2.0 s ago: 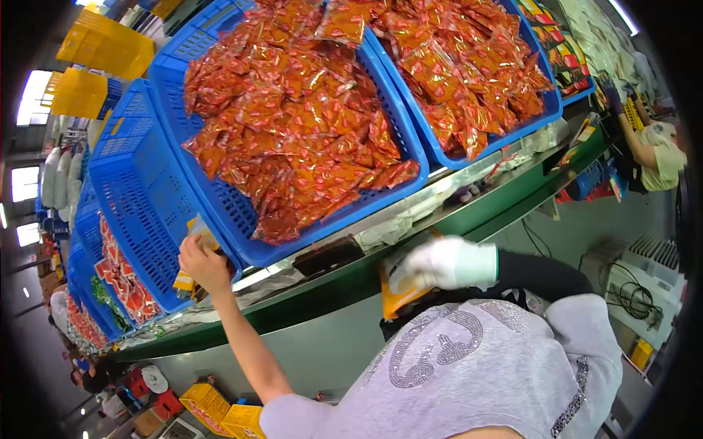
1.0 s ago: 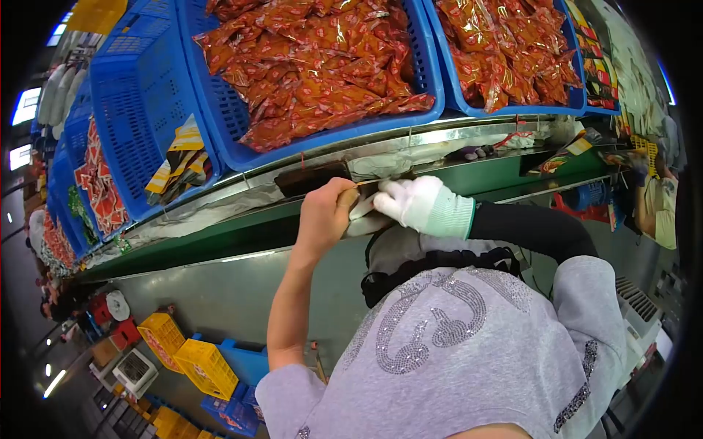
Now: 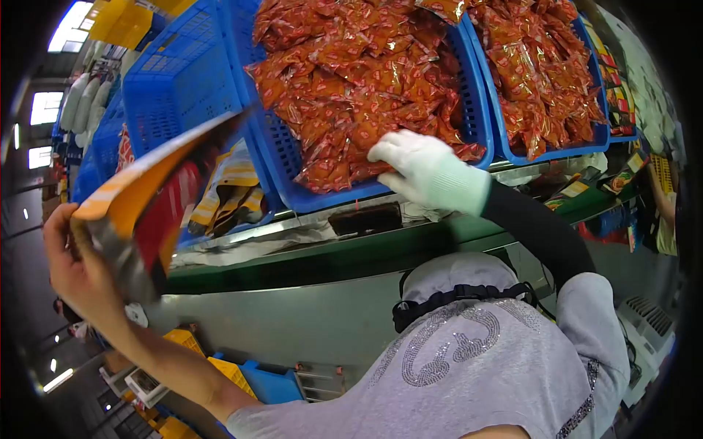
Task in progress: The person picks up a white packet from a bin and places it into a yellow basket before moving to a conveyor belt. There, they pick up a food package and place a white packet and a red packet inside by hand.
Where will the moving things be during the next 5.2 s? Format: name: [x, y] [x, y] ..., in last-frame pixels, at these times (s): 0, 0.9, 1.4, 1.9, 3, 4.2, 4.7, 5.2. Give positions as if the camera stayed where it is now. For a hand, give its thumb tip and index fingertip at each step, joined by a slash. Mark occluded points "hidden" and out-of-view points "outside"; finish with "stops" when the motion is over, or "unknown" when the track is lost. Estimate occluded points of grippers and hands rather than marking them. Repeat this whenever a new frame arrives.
yellow and black food pouch: [571, 189] [568, 205] [513, 235] [484, 214] hidden hidden hidden hidden
yellow and black food pouch: [626, 173] [626, 173] [626, 173] [626, 173] [626, 173] [217, 74] [241, 141] hidden
yellow and black food pouch: hidden hidden hidden hidden hidden [587, 174] [587, 174] [553, 190]
red sauce packet: [371, 143] [624, 181] [530, 220] hidden hidden hidden hidden hidden
red sauce packet: hidden hidden hidden hidden hidden [542, 100] [601, 135] [603, 165]
left hand: [84, 215]/[82, 204] [548, 216]/[558, 202] [495, 246]/[502, 246] [432, 257]/[443, 257] [561, 178]/[569, 160] [87, 143]/[87, 112] [230, 175]/[232, 162] [547, 209]/[551, 203]
right hand: [387, 181]/[381, 162] [644, 198]/[639, 190] [542, 221]/[537, 218] [520, 184]/[514, 171] [638, 189]/[640, 181] [541, 137]/[539, 103] [595, 138]/[592, 127] [600, 172]/[599, 161]

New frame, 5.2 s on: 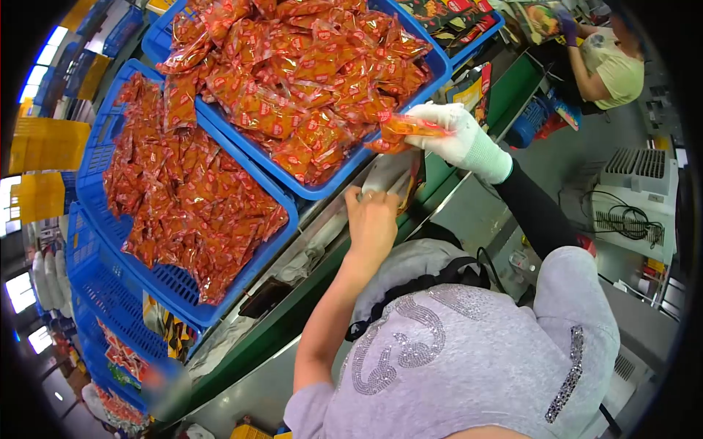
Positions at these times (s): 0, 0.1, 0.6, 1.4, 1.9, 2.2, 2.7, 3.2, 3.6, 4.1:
yellow and black food pouch: [395, 179] [394, 198] [384, 250] [83, 302] hidden hidden hidden hidden hidden hidden
yellow and black food pouch: [472, 91] [472, 91] [472, 91] [472, 91] [472, 91] [370, 188] [362, 260] [133, 356] [74, 322] [109, 318]
red sauce packet: [406, 131] [389, 157] [364, 244] hidden hidden hidden hidden hidden hidden hidden
red sauce packet: hidden hidden hidden hidden [199, 186] [296, 142] [365, 236] hidden hidden hidden
left hand: [389, 211]/[392, 200] [393, 228]/[399, 219] [387, 261]/[392, 261] [96, 341]/[89, 329] [181, 284]/[173, 279] [377, 201]/[368, 176] [366, 269]/[371, 267] [162, 357]/[160, 357] [95, 336]/[88, 326] [143, 302]/[136, 298]
right hand: [405, 143]/[398, 130] [396, 171]/[387, 159] [382, 236]/[379, 229] [263, 189]/[255, 181] [206, 185]/[204, 177] [318, 137]/[314, 125] [367, 223]/[364, 221] [333, 142]/[306, 132] [335, 136]/[310, 122] [356, 116]/[346, 109]

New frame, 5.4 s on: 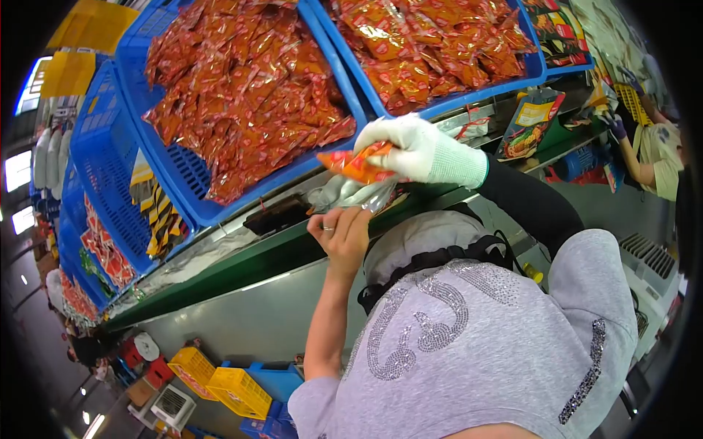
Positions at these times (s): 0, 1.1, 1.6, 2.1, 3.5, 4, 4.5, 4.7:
yellow and black food pouch: [365, 199] [92, 172] hidden hidden hidden hidden hidden hidden
yellow and black food pouch: [529, 124] [529, 124] [529, 124] [527, 132] [93, 135] hidden hidden hidden
yellow and black food pouch: hidden hidden hidden [487, 133] [487, 133] [487, 133] [418, 178] [396, 179]
red sauce packet: hidden [395, 30] [560, 73] [556, 101] hidden hidden hidden hidden
red sauce packet: hidden hidden hidden hidden [525, 74] [562, 108] [444, 174] hidden
left hand: [364, 216]/[367, 215] [70, 195]/[67, 183] [414, 116]/[414, 104] [522, 155]/[524, 153] [95, 168]/[94, 160] [473, 158]/[482, 141] [424, 202]/[433, 201] [355, 225]/[367, 218]
right hand: [376, 162]/[362, 156] [391, 43]/[399, 29] [560, 76]/[551, 70] [559, 110]/[552, 97] [541, 79]/[542, 62] [577, 126]/[572, 109] [454, 178]/[449, 165] [453, 26]/[450, 9]

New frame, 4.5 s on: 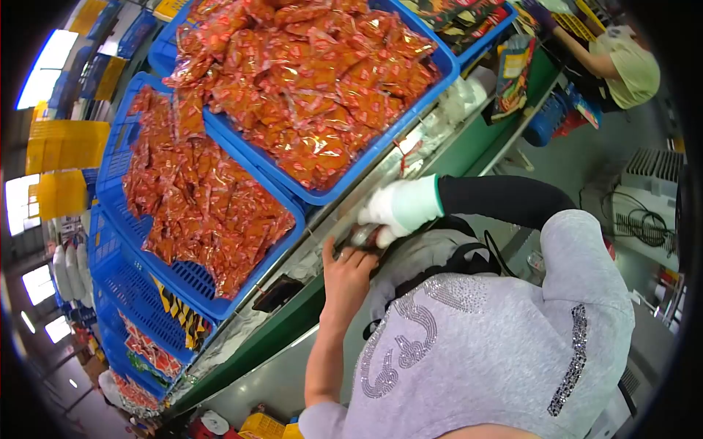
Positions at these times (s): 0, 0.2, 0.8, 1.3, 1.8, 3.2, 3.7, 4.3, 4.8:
yellow and black food pouch: [362, 238] [326, 261] [95, 285] hidden hidden hidden hidden hidden hidden
yellow and black food pouch: [511, 77] [511, 77] [511, 77] [511, 77] [499, 105] [98, 286] [128, 265] hidden hidden
yellow and black food pouch: hidden hidden hidden hidden [531, 49] [531, 49] [474, 137] [405, 225] [373, 262]
red sauce packet: hidden hidden [364, 84] [500, 83] [462, 89] hidden hidden hidden hidden
red sauce packet: hidden hidden hidden hidden hidden [402, 54] [448, 155] [392, 207] [376, 207]
left hand: [366, 263]/[373, 260] [300, 311]/[305, 305] [98, 310]/[93, 302] [171, 238]/[160, 231] [451, 143]/[456, 139] [68, 329]/[59, 315] [137, 283]/[136, 278] [376, 257]/[362, 229] [366, 300]/[368, 291]
right hand: [381, 236]/[376, 223] [312, 103]/[300, 88] [377, 83]/[367, 68] [502, 89]/[504, 76] [480, 95]/[469, 82] [428, 60]/[421, 49] [461, 140]/[462, 134] [415, 200]/[418, 198] [398, 201]/[404, 195]

